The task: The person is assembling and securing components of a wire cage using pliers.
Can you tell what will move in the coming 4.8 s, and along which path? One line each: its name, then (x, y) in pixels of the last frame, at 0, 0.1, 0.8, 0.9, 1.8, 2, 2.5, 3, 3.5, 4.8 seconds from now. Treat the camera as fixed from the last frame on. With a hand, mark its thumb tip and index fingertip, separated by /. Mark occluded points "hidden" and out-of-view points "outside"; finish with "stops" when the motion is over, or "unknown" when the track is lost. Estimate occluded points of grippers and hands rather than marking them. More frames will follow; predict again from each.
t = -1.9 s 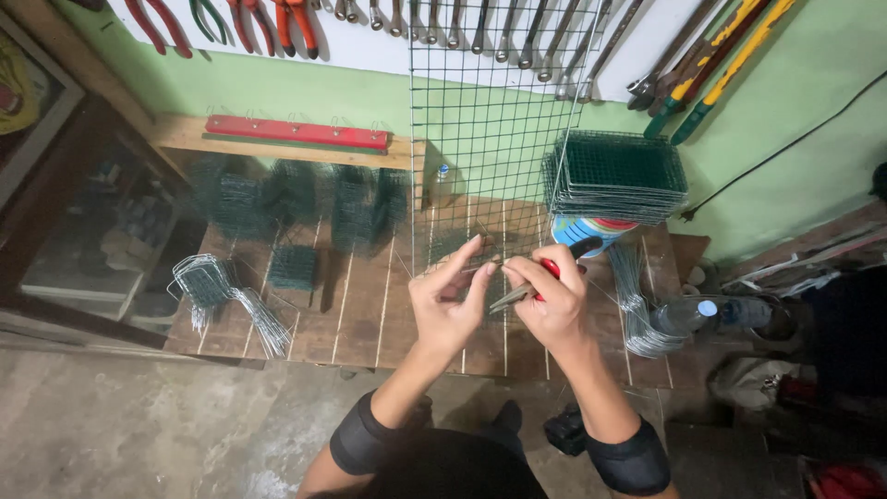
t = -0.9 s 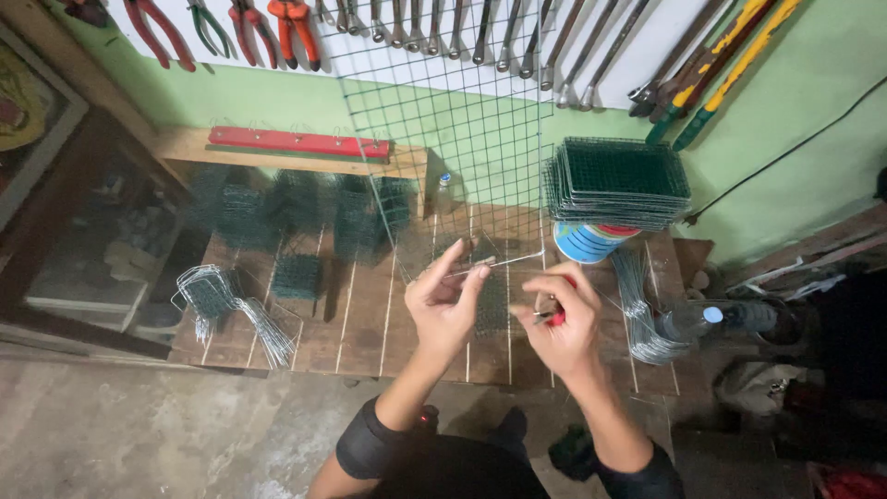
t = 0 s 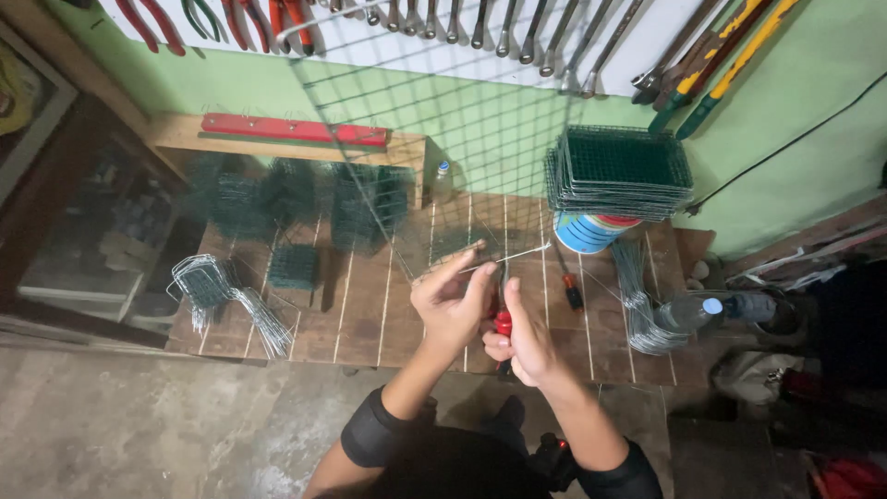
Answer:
green wire mesh panel with silver frame: (450, 139) (454, 146) (483, 177) (482, 171) (576, 277) (565, 259) (440, 137) (485, 130) (513, 135) (562, 132)
red-handled pliers: (502, 319) (502, 320) (499, 322) (499, 321) (494, 321) (494, 321) (523, 286) (556, 260) (583, 261) (621, 259)
left hand: (487, 269)/(473, 250) (487, 273)/(477, 256) (485, 274)/(482, 264) (485, 277)/(482, 266) (489, 284)/(489, 265) (475, 276)/(488, 261) (456, 250)/(439, 213) (483, 248)/(467, 214) (508, 247)/(486, 205) (566, 268)/(538, 220)
right hand: (516, 281)/(493, 306) (516, 281)/(490, 313) (514, 283)/(490, 326) (516, 282)/(489, 324) (493, 320)/(487, 334) (506, 279)/(491, 311) (504, 279)/(506, 291) (538, 247)/(524, 241) (557, 252)/(558, 230) (584, 272)/(592, 248)

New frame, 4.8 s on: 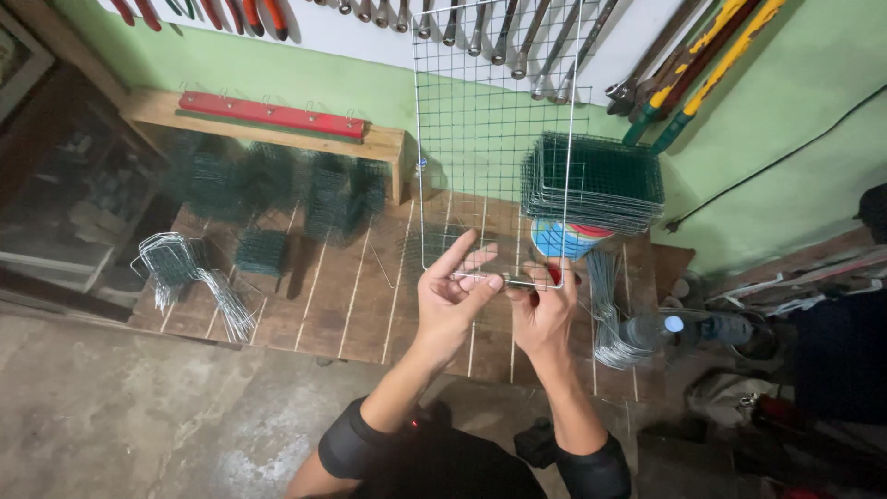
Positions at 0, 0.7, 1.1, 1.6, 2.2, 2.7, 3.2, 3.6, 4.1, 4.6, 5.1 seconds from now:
green wire mesh panel with silver frame: (496, 146) (531, 145) (536, 141) (542, 142) (544, 152) (532, 169) (518, 171) (548, 147) (566, 128) stops
red-handled pliers: (547, 277) (564, 284) (570, 281) (575, 292) (587, 286) (589, 282) (585, 283) (584, 283) (596, 280) (592, 285) (591, 287)
left hand: (494, 282)/(473, 231) (520, 284)/(498, 233) (526, 279)/(505, 228) (524, 277)/(501, 223) (503, 270)/(472, 213) (480, 284)/(484, 253) (478, 285)/(477, 273) (473, 272)/(476, 264) (474, 255)/(471, 241) (473, 253)/(462, 230) (472, 251)/(465, 230)
right hand: (507, 287)/(524, 264) (530, 288)/(538, 275) (539, 289)/(541, 267) (552, 297)/(557, 275) (572, 270)/(560, 268) (584, 261)/(572, 265) (581, 258)/(574, 272) (575, 260)/(565, 274) (583, 261)/(575, 278) (577, 265)/(569, 283) (573, 267)/(560, 280)

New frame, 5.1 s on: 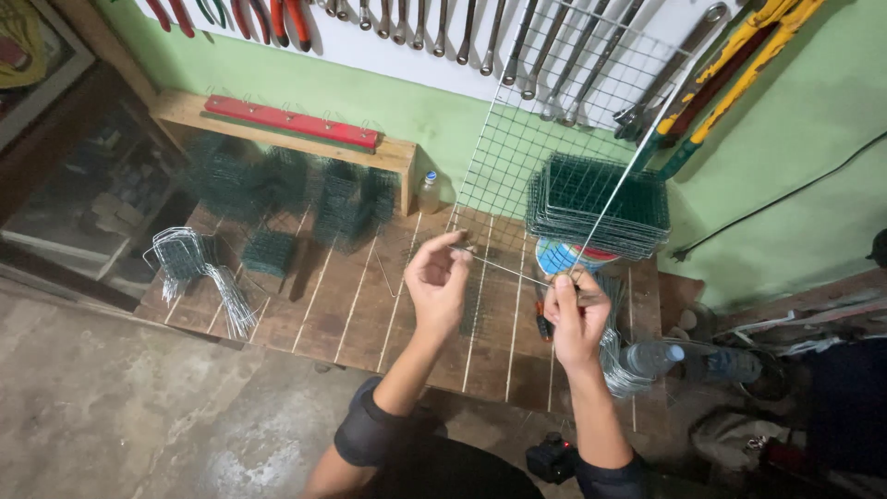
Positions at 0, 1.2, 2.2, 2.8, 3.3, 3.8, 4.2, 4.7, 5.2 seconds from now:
green wire mesh panel with silver frame: (561, 139) (530, 167) (538, 158) (545, 157) (525, 161) (490, 140) (454, 146) (437, 141) (453, 125)
red-handled pliers: (579, 297) (572, 295) (569, 298) (570, 302) (554, 300) (505, 283) (493, 272) (481, 272) (469, 274)
left hand: (465, 255)/(460, 234) (494, 283)/(494, 247) (494, 277)/(477, 232) (495, 273)/(477, 235) (471, 267)/(468, 235) (439, 255)/(426, 223) (439, 269)/(436, 222) (432, 267)/(424, 228) (419, 248)/(415, 220)
right hand: (562, 276)/(549, 288) (563, 270)/(560, 291) (556, 277)/(549, 296) (555, 280)/(550, 299) (539, 278)/(537, 297) (488, 266)/(484, 284) (477, 252)/(480, 272) (463, 251)/(461, 267) (443, 254)/(437, 262)

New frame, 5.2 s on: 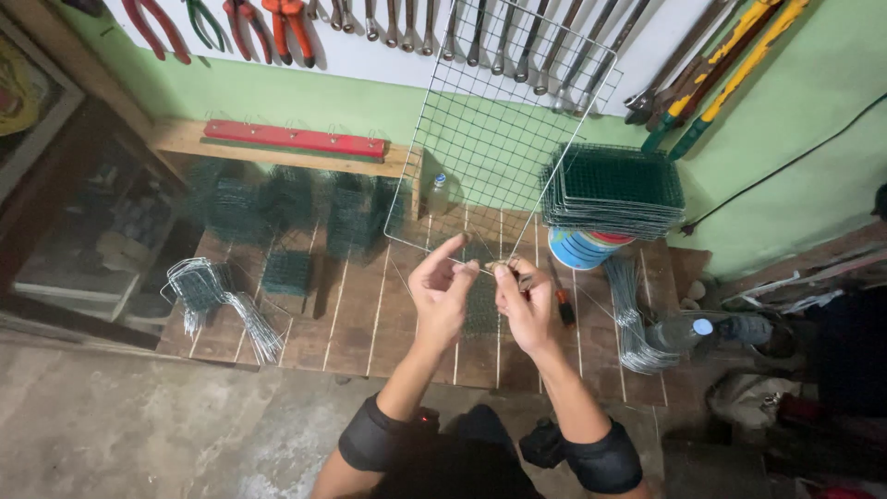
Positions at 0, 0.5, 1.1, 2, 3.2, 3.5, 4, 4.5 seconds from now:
green wire mesh panel with silver frame: (496, 141) (485, 138) (493, 141) (504, 149) (520, 187) (531, 200) (530, 215) (519, 224)
red-handled pliers: (527, 287) (531, 289) (541, 296) (545, 297) (567, 270) (556, 274) (553, 282) (549, 284)
left hand: (472, 265)/(463, 238) (482, 267)/(469, 233) (503, 275)/(489, 241) (506, 288)/(495, 254) (445, 259)/(446, 231) (461, 272)/(456, 239) (471, 290)/(467, 250) (461, 296)/(464, 271)
right hand: (498, 270)/(491, 278) (497, 280)/(499, 266) (520, 278)/(523, 277) (525, 278)/(530, 284) (560, 245)/(564, 220) (558, 254)/(563, 238) (550, 265)/(558, 258) (547, 269)/(553, 262)

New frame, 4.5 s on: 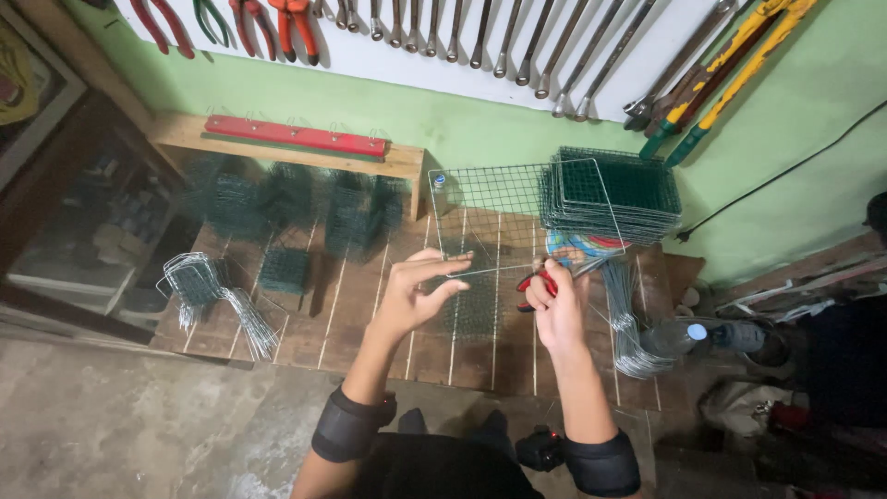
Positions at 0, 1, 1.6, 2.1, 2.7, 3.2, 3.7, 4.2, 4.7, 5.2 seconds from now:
green wire mesh panel with silver frame: (524, 218) (544, 209) (548, 216) (541, 206) (538, 204) (513, 212) (513, 213) (517, 213) (528, 217) (528, 214)
red-handled pliers: (552, 280) (543, 290) (537, 288) (535, 290) (531, 288) (523, 289) (515, 292) (523, 286) stops
left hand: (464, 287)/(467, 263) (468, 275)/(447, 235) (461, 258)/(433, 235) (448, 259)/(434, 231) (458, 268)/(439, 230) (468, 281)/(458, 230) (464, 264)/(450, 237) (467, 265)/(453, 235) (478, 272)/(465, 240) (484, 274)/(464, 238)
right hand: (550, 265)/(555, 257) (543, 270)/(557, 264) (531, 276)/(549, 271) (534, 271)/(549, 262) (531, 269)/(545, 259) (519, 271)/(530, 261) (507, 274)/(520, 268) (497, 283)/(526, 265) (506, 272)/(538, 261) (501, 277)/(539, 257)

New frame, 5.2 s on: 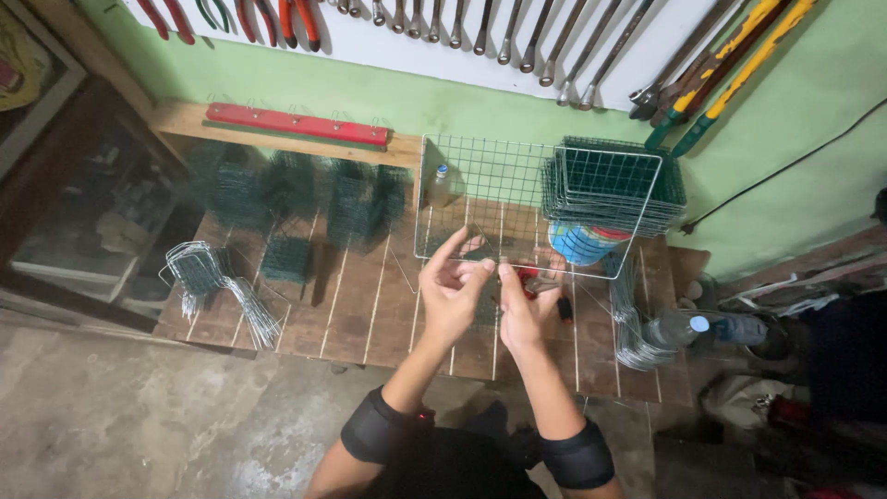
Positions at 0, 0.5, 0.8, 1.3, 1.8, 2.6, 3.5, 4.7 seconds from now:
green wire mesh panel with silver frame: (531, 205) (530, 211) (525, 212) (518, 213) (499, 191) (489, 201) (523, 200) (535, 207)
red-handled pliers: (525, 281) (520, 286) (518, 284) (515, 283) (549, 282) (570, 280) (570, 286) (591, 284)
left hand: (486, 266)/(466, 230) (486, 271)/(470, 238) (487, 271)/(470, 239) (486, 268)/(479, 245) (465, 242)/(455, 220) (498, 279)/(495, 219) (528, 258)/(519, 220) (549, 261)/(538, 229)
right hand: (503, 269)/(542, 248) (503, 271)/(540, 247) (501, 270)/(531, 255) (498, 266)/(526, 259) (551, 262)/(554, 249) (565, 255)/(563, 242) (543, 281)/(568, 251) (574, 269)/(584, 257)

